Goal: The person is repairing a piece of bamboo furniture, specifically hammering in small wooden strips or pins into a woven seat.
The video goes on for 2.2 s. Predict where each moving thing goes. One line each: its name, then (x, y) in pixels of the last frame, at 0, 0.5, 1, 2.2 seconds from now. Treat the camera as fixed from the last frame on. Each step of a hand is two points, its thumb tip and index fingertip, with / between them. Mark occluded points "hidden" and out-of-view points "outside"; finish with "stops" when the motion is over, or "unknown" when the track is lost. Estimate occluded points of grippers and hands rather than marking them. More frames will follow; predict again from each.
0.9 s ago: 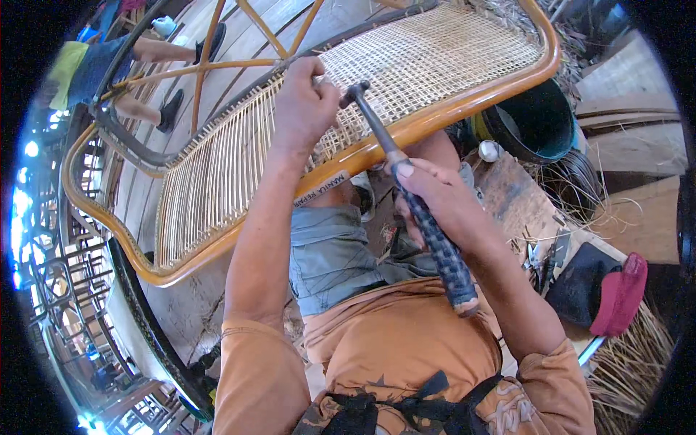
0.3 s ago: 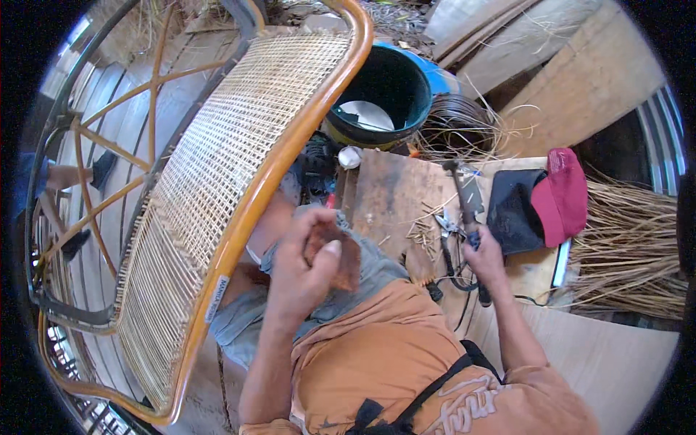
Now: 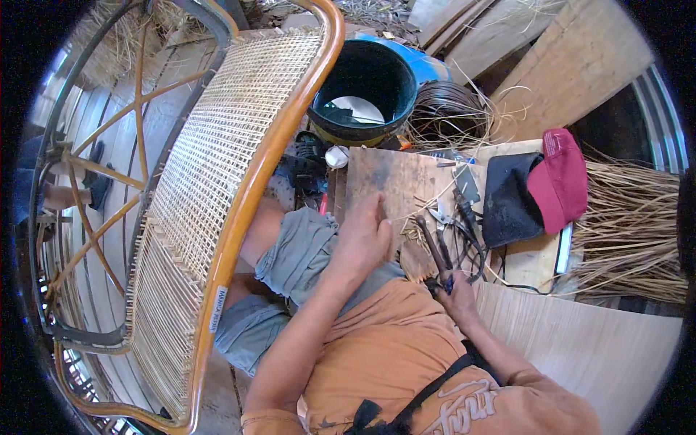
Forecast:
hammer with dark wrapped handle: (444, 274) (475, 279) (509, 279) (253, 260)
reddish-brown wooden block: (382, 217) (383, 225) (384, 232) (384, 232)
awl with dark taped handle: (445, 251) (467, 269) (492, 289) (144, 261)
left hand: (385, 221)/(380, 196) (397, 228)/(395, 220) (489, 314)/(486, 292) (152, 240)/(155, 246)
right hand: (440, 289)/(448, 274) (475, 297)/(479, 286) (509, 299)/(513, 285) (250, 268)/(252, 265)

